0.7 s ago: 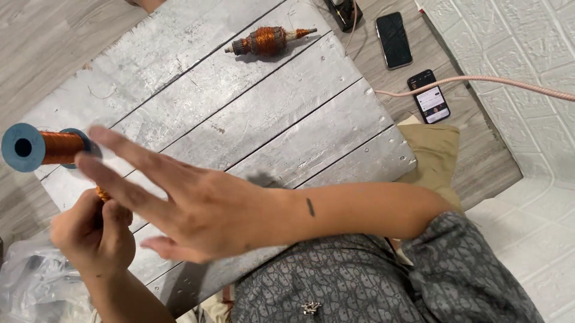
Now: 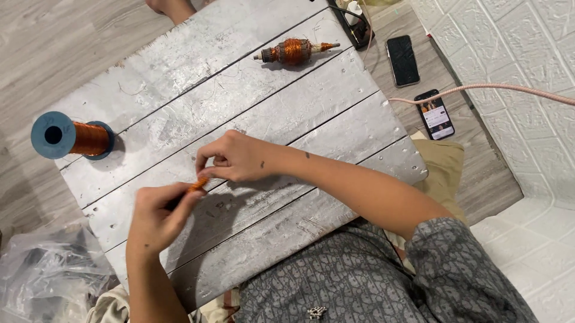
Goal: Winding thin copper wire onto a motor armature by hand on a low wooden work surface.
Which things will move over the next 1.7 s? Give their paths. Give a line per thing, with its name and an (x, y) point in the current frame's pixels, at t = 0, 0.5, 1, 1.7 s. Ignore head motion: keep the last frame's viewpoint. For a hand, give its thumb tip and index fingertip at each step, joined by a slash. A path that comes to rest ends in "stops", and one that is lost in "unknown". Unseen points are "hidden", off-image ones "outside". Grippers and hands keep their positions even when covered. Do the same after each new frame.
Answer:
slim copper-wound armature shaft: (198, 185) (189, 165) (156, 166) (200, 180)
left hand: (203, 193)/(204, 198) (189, 180)/(191, 175) (160, 182)/(157, 183) (190, 191)/(185, 190)
right hand: (199, 178)/(200, 178) (194, 179)/(190, 171) (190, 188)/(192, 187) (191, 155)/(198, 151)

